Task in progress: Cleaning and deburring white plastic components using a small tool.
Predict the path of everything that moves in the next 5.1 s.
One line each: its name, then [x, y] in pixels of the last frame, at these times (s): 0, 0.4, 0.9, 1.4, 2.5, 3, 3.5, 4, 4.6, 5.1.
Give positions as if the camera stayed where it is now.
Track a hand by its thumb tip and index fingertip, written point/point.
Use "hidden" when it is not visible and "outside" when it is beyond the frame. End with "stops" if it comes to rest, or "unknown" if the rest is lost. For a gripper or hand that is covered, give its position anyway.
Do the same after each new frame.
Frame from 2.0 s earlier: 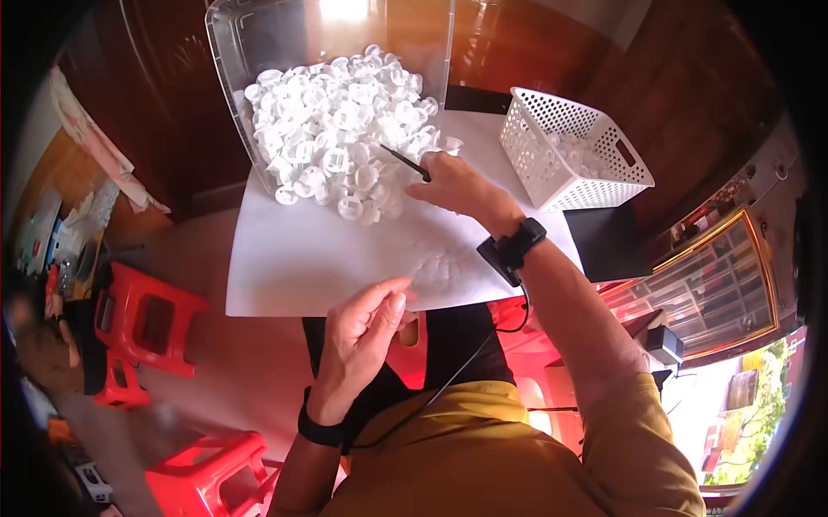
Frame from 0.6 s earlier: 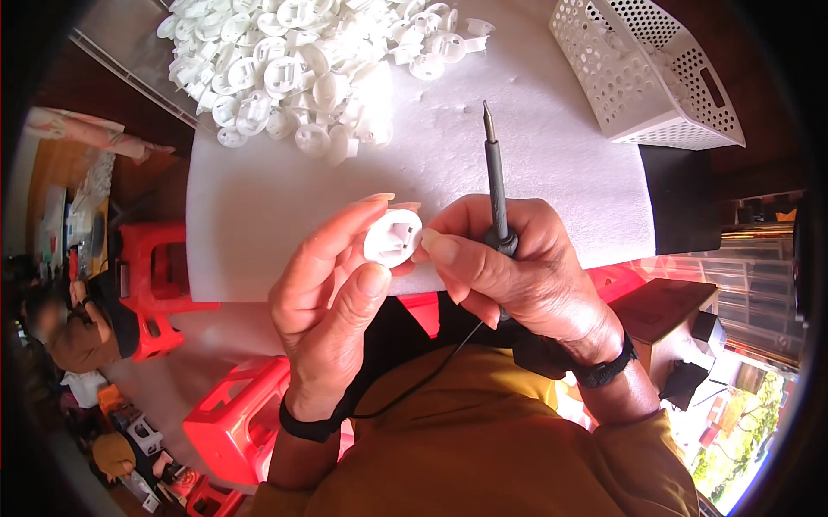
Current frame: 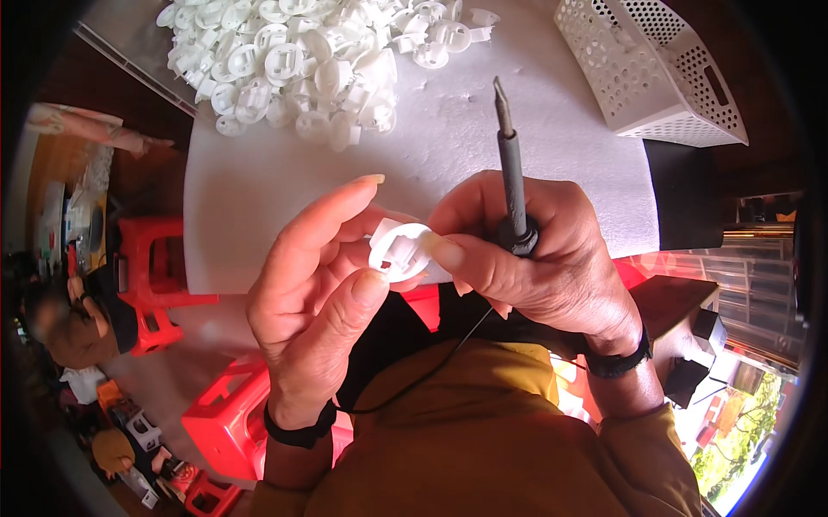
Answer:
gray deburring tool with metal blade: [515, 196] [518, 219] [511, 227] [490, 244] [470, 291] [474, 263] [498, 239] [442, 303] [434, 301] [499, 217]
round white plastic component: [400, 251] [398, 246] [405, 253] [403, 248] [415, 236] [409, 243] [418, 245] [404, 242] [399, 246] [413, 257]
left hand: [372, 273]/[365, 185] [387, 284]/[367, 216] [395, 288]/[371, 219] [394, 279]/[369, 217] [392, 245]/[402, 201] [397, 257]/[408, 214] [407, 257]/[413, 210] [397, 246]/[412, 224] [378, 260]/[401, 225] [388, 274]/[405, 220]
right hand: [429, 257]/[438, 245] [430, 269]/[426, 249] [423, 265]/[435, 256] [425, 262]/[427, 237] [441, 277]/[456, 251] [434, 259]/[442, 242] [439, 260]/[443, 246] [446, 287]/[434, 245] [422, 284]/[423, 244] [430, 263]/[438, 261]

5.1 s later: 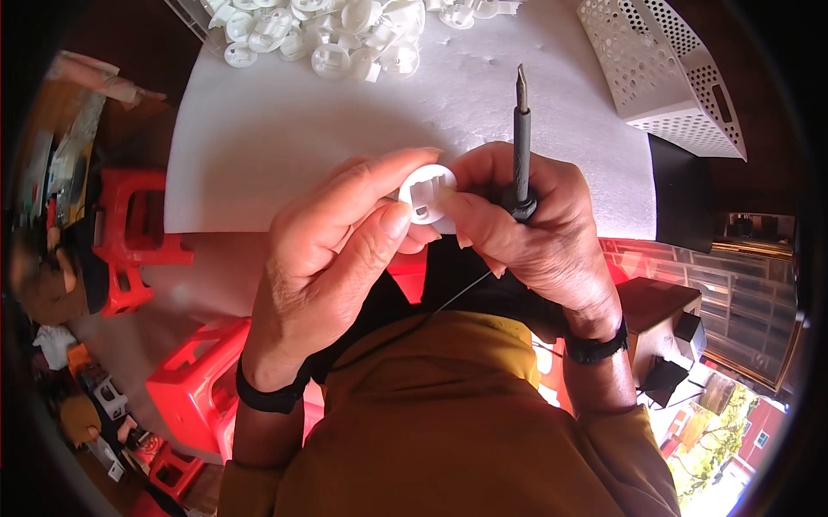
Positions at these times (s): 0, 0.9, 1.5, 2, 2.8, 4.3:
gray deburring tool with metal blade: [521, 165] [510, 174] [523, 150] [487, 194] [482, 189] [426, 180]
round white plastic component: [428, 194] [433, 183] [398, 146] [394, 135] [396, 135] [379, 140]
left hand: [405, 202]/[423, 156] [417, 193]/[438, 172] [372, 145]/[394, 119] [374, 132]/[390, 107] [381, 133]/[392, 111] [360, 136]/[381, 116]
right hand: [446, 203]/[451, 206] [452, 194]/[459, 175] [481, 187]/[484, 176] [501, 220]/[493, 191] [507, 220]/[492, 181] [476, 242]/[459, 193]

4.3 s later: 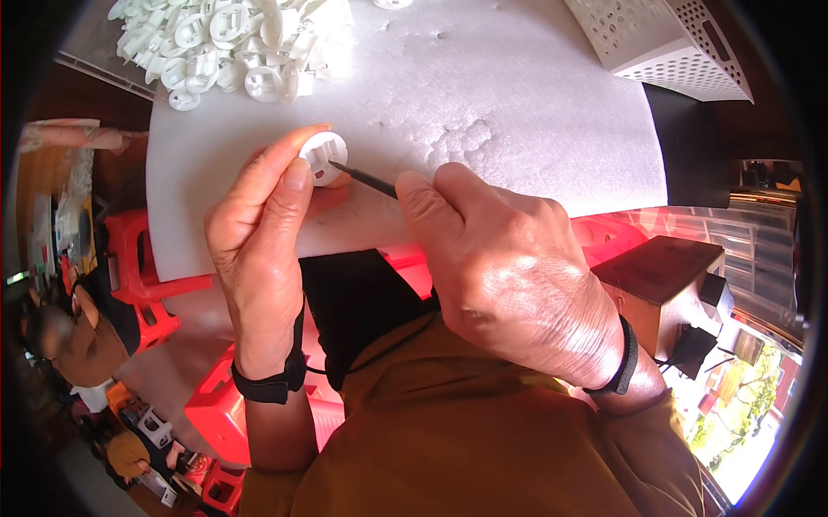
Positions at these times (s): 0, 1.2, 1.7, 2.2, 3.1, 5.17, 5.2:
gray deburring tool with metal blade: [384, 187] [388, 196] [368, 181] [377, 183] outside [426, 144] [425, 146]
round white plastic component: [322, 159] [302, 156] [297, 154] [342, 231] hidden hidden hidden
left hand: [299, 161]/[320, 131] [267, 170]/[288, 127] [262, 168]/[280, 120] [277, 243]/[313, 190] [356, 251]/[376, 218] [312, 205]/[345, 147] [312, 207]/[345, 148]
right hand: [452, 245]/[423, 194] [415, 245]/[418, 230] [416, 226]/[412, 204] [367, 237]/[412, 211] outside/[395, 4] [378, 212]/[386, 195] [379, 213]/[389, 198]

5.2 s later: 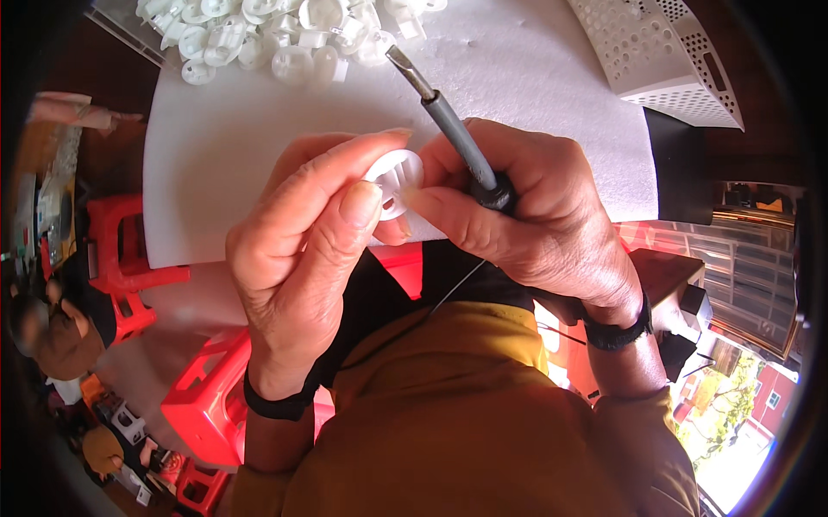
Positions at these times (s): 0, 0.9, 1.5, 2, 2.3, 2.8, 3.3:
gray deburring tool with metal blade: [467, 147] [456, 179] [448, 206] [440, 206] [499, 152] [445, 225] [442, 216]
round white plastic component: [393, 182] [385, 178] [402, 178] [392, 192] [409, 195] [397, 204] [386, 209]
left hand: [363, 193]/[388, 139] [381, 197]/[388, 145] [371, 192]/[394, 139] [370, 215]/[385, 175] [362, 223]/[386, 159] [385, 212]/[398, 181] [378, 218]/[384, 194]
right hand: [418, 207]/[425, 193] [428, 197]/[438, 188] [448, 214]/[439, 186] [431, 216]/[431, 199] [433, 202]/[442, 206] [435, 236]/[439, 215] [430, 234]/[436, 210]

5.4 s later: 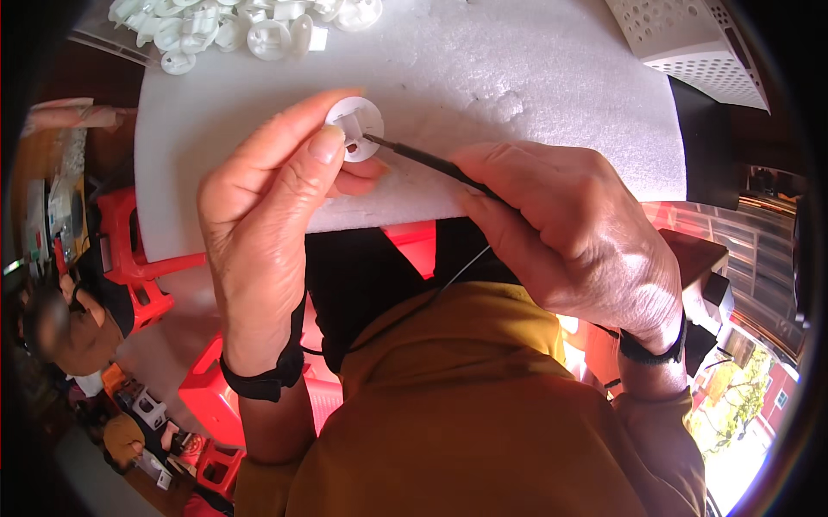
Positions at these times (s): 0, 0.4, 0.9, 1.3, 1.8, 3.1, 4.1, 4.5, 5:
gray deburring tool with metal blade: [446, 168] [437, 166] [422, 165] [428, 167] [432, 163] outside [469, 101] [465, 95] [489, 110]
round white plastic component: [353, 129] [352, 129] [349, 135] [344, 139] [337, 131] hidden hidden hidden hidden
round white plastic component: hidden hidden hidden hidden hidden hidden [360, 131] [348, 138] [353, 172]
left hand: [321, 135]/[346, 95] [320, 133]/[344, 97] [313, 139]/[339, 100] [317, 140]/[340, 95] [302, 134]/[331, 92] [345, 171]/[365, 114] [311, 126]/[370, 90] [327, 180]/[319, 71] [326, 203]/[338, 110]
right hand: [486, 206]/[465, 171] [494, 210]/[467, 170] [485, 210]/[456, 175] [478, 208]/[458, 176] [485, 205]/[468, 176] outside [396, 149]/[396, 109] [386, 150]/[400, 186] [400, 191]/[415, 168]

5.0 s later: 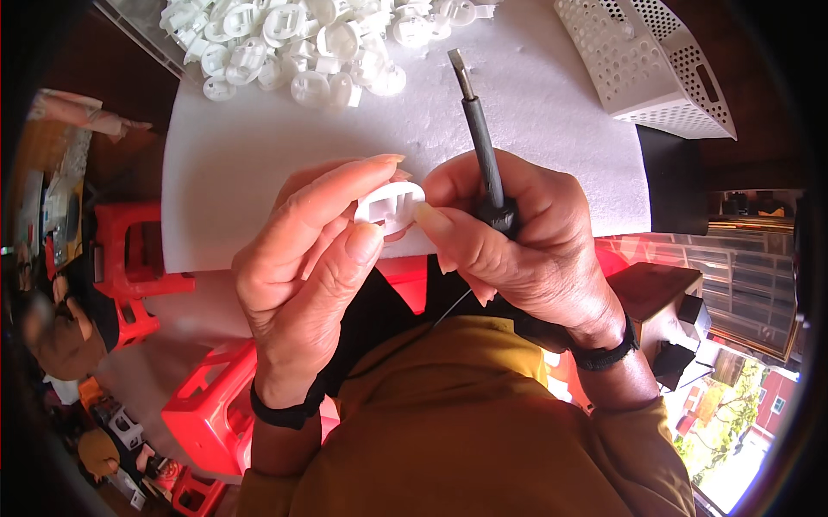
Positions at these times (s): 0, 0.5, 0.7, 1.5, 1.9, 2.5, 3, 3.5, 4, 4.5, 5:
gray deburring tool with metal blade: [489, 168] [469, 188] [467, 194] [462, 191] [459, 195] [454, 209] [414, 241] [429, 193] [450, 177] [440, 187] [440, 164]
round white plastic component: [391, 208] [404, 219] [408, 221] [407, 221] [409, 207] [410, 207] [388, 218] [386, 222] [396, 226] [392, 222] [379, 200]
left hand: [373, 229]/[384, 161] [384, 240]/[392, 177] [390, 245]/[395, 181] [393, 239]/[396, 177] [395, 222]/[395, 156] [394, 219]/[410, 170] [385, 220]/[401, 200] [364, 248]/[377, 181] [371, 239]/[378, 181] [365, 231]/[381, 177] [352, 209]/[371, 168]
right hand: [424, 225]/[432, 209] [420, 253]/[430, 213] [424, 250]/[433, 213] [431, 238]/[436, 210] [430, 221]/[442, 205] [433, 224]/[440, 212] [418, 245]/[420, 227] [409, 231]/[416, 218] [408, 235]/[418, 227] [408, 239]/[415, 232] [423, 222]/[423, 215]

